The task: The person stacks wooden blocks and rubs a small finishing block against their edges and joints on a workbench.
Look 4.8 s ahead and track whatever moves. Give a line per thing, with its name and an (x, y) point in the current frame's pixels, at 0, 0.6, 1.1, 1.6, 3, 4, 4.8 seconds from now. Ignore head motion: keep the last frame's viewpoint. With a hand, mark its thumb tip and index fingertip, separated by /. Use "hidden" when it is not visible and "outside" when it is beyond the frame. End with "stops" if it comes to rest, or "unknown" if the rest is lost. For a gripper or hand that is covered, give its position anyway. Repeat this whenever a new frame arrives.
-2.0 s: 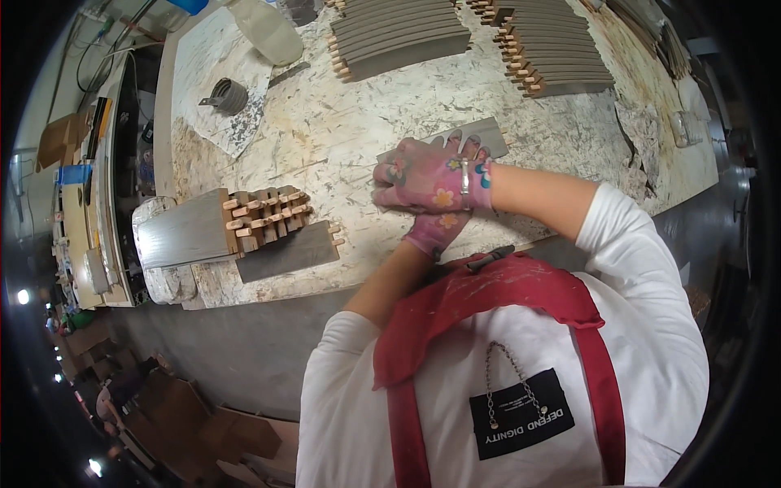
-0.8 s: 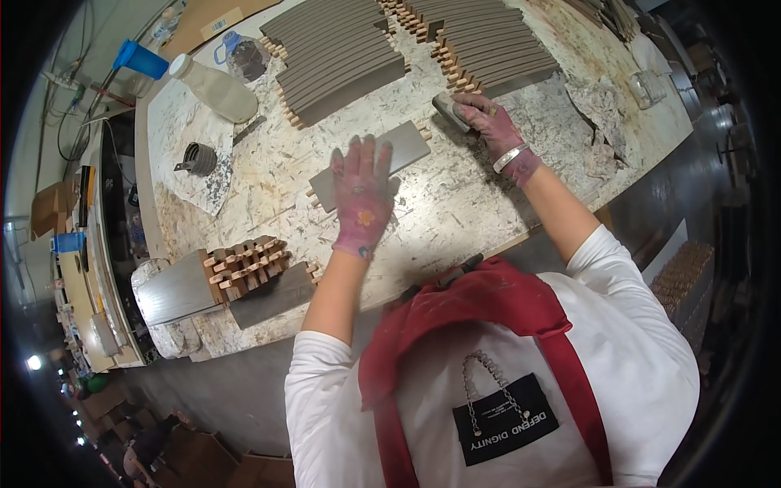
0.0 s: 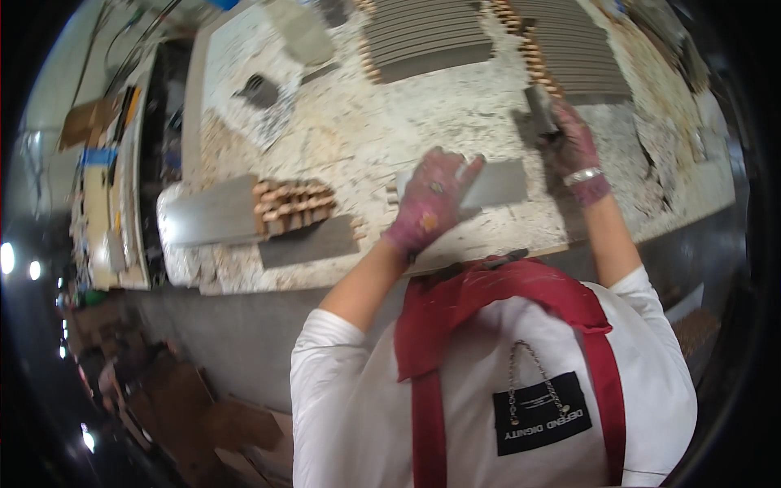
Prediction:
small gray sanding block: (539, 111) (509, 134) (534, 145) (542, 132) (279, 271) (291, 264) (451, 237)
gray finger-jointed wooden slat: (461, 187) (310, 240) (310, 240) (310, 240) (324, 234) stops
left hand: (472, 209)/(473, 160) (329, 275)/(325, 246) (446, 83)/(415, 44) (457, 93)/(430, 58) (290, 259)/(272, 225) (287, 263)/(268, 224) (286, 261)/(265, 227)
right hand: (556, 106)/(547, 99) (523, 127)/(511, 117) (550, 138)/(534, 137) (560, 129)/(547, 125) (295, 281)/(275, 269) (304, 274)/(294, 261) (447, 241)/(455, 221)

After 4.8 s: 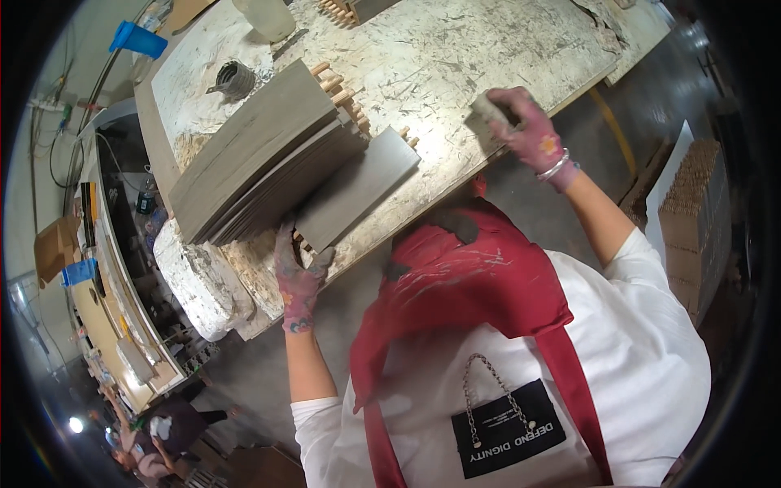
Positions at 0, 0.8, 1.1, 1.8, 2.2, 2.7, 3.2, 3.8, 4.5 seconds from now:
small gray sanding block: (491, 116) (539, 46) (560, 55) (530, 43) (532, 48) (500, 22) (493, 25) (432, 75) (561, 11)
gray finger-jointed wooden slat: (358, 189) (384, 142) stops
gray finger-jointed wooden slat: outside outside (381, 3) (403, 10) (423, 31) (474, 62) (472, 67) (476, 65) (489, 41)
gray finger-jointed wooden slat: hidden hidden outside (410, 17) (431, 37) (479, 68) (476, 71) (481, 70) (494, 47)
left hand: (328, 248)/(287, 224) (434, 18)/outside (393, 29)/outside (425, 30)/(406, 5) (453, 43)/(418, 8) (501, 67)/(472, 29) (525, 81)/(505, 53) (526, 80)/(508, 60) (495, 56)/(473, 28)
right hand: (489, 120)/(485, 100) (552, 39)/(534, 39) (569, 49)/(550, 48) (540, 35)/(519, 37) (539, 39)/(521, 41) (504, 29)/(497, 17) (504, 34)/(485, 17) (435, 72)/(420, 66) (561, 14)/(553, 2)

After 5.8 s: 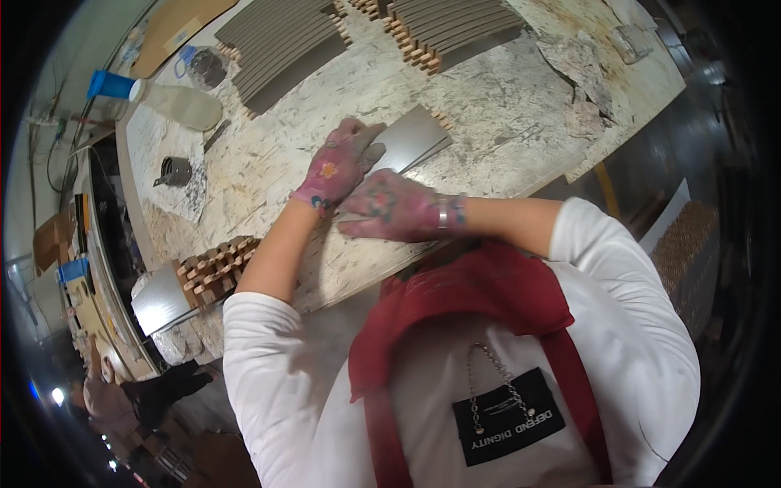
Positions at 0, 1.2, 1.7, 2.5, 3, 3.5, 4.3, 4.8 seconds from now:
small gray sanding block: (351, 216) (321, 176) (353, 122) (477, 103) (428, 88) (451, 100) (440, 128) (329, 160)
gray finger-jointed wooden slat: (388, 151) (383, 164) (383, 164) (370, 154) (320, 267) (253, 298) stops
left hand: (375, 149)/(378, 128) (446, 178)/(434, 144) (431, 165)/(415, 132) (394, 172)/(367, 126) (347, 279)/(313, 242) (319, 287)/(310, 264) (424, 191)/(413, 157) (434, 199)/(420, 171)
right hand: (361, 233)/(349, 220) (334, 187)/(328, 180) (361, 124)/(338, 108) (479, 110)/(473, 89) (429, 92)/(420, 72) (452, 106)/(446, 88) (443, 144)/(435, 124) (331, 172)/(332, 163)

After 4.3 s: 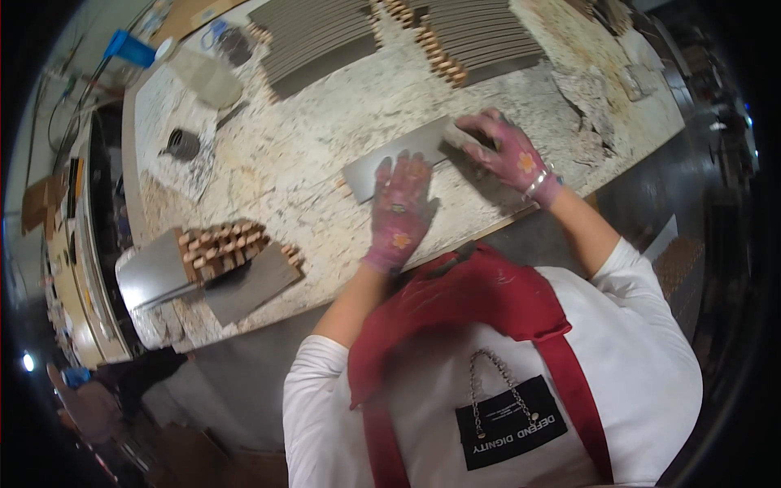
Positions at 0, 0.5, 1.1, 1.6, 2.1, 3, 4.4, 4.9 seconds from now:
small gray sanding block: (460, 138) (346, 155) (516, 121) (452, 102) (459, 148) (372, 165) (433, 107) (456, 116)
gray finger-jointed wooden slat: (402, 159) (409, 157) (414, 159) (386, 135) (393, 138) (396, 166) (272, 294) (245, 290)
left hand: (432, 198)/(428, 164) (442, 207)/(431, 179) (412, 185)/(406, 137) (389, 158)/(380, 120) (393, 154)/(389, 125) (437, 198)/(430, 167) (290, 308)/(267, 278) (393, 187)/(388, 151)
right hand: (461, 154)/(455, 133) (346, 167)/(348, 159) (510, 123)/(507, 105) (452, 104)/(452, 92) (454, 155)/(449, 141) (388, 175)/(372, 163) (444, 113)/(433, 92) (476, 107)/(459, 101)

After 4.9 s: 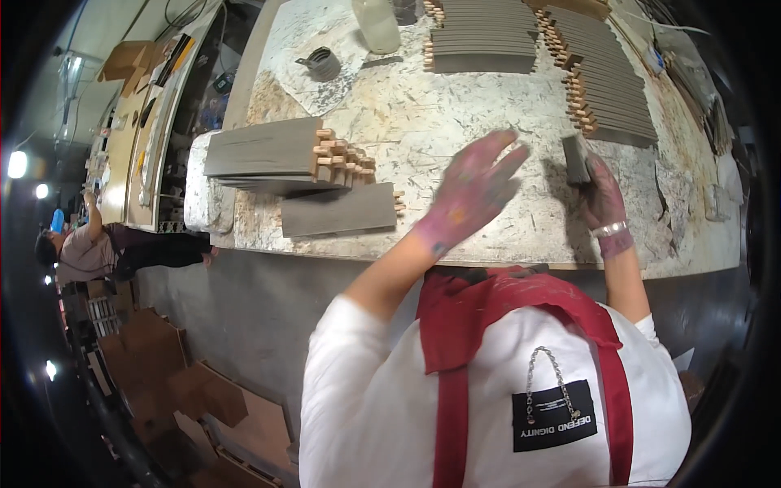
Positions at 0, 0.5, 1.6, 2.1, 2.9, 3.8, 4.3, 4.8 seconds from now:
small gray sanding block: (575, 160) (533, 203) (300, 236) (436, 236) (501, 224) (636, 240) (620, 197) (590, 179)
gray finger-jointed wooden slat: (625, 139) (625, 139) (625, 139) (625, 139) (625, 139) (619, 154) (561, 171) (554, 183)
left hand: (516, 188)/(527, 157) (353, 231)/(341, 209) (310, 233)/(298, 192) (310, 236)/(294, 194) (285, 239)/(265, 210) (589, 152)/(604, 138) (544, 187)/(553, 148) (547, 203)/(555, 172)
right hand: (594, 161)/(581, 150) (539, 211)/(532, 188) (320, 249)/(304, 240) (440, 253)/(423, 232) (505, 237)/(513, 212) (647, 245)/(636, 230) (628, 198)/(621, 186) (589, 186)/(594, 170)

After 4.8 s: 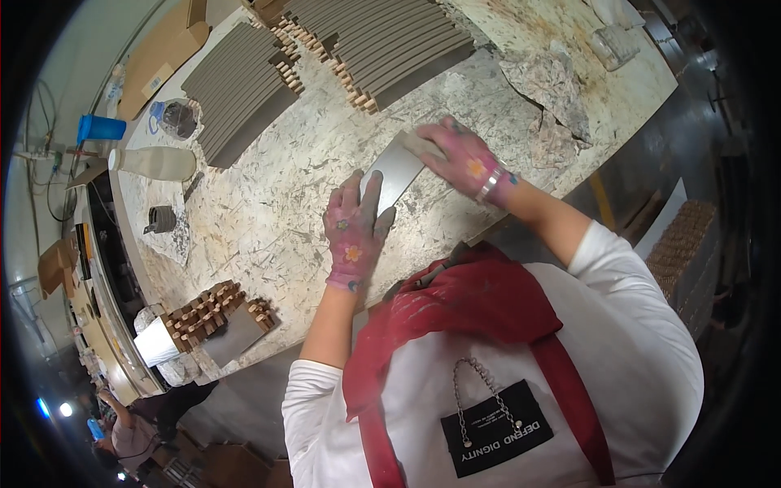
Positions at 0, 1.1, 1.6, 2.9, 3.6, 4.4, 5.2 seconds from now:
small gray sanding block: (423, 148) (371, 166) (308, 183) (435, 195) (317, 197) (401, 152) (394, 175)
gray finger-jointed wooden slat: (381, 189) (368, 201) (367, 203) (368, 226) (363, 235) (365, 234) (224, 346)
left hand: (389, 210)/(375, 176) (399, 204)/(405, 177) (405, 207)/(395, 184) (413, 255)/(395, 218) (400, 263)/(366, 229) (393, 245)/(367, 204) (276, 343)/(260, 325)
right hand: (426, 158)/(424, 134) (385, 179)/(364, 156) (313, 187)/(307, 176) (437, 214)/(427, 187) (321, 203)/(313, 178) (411, 151)/(407, 129) (395, 175)/(389, 156)

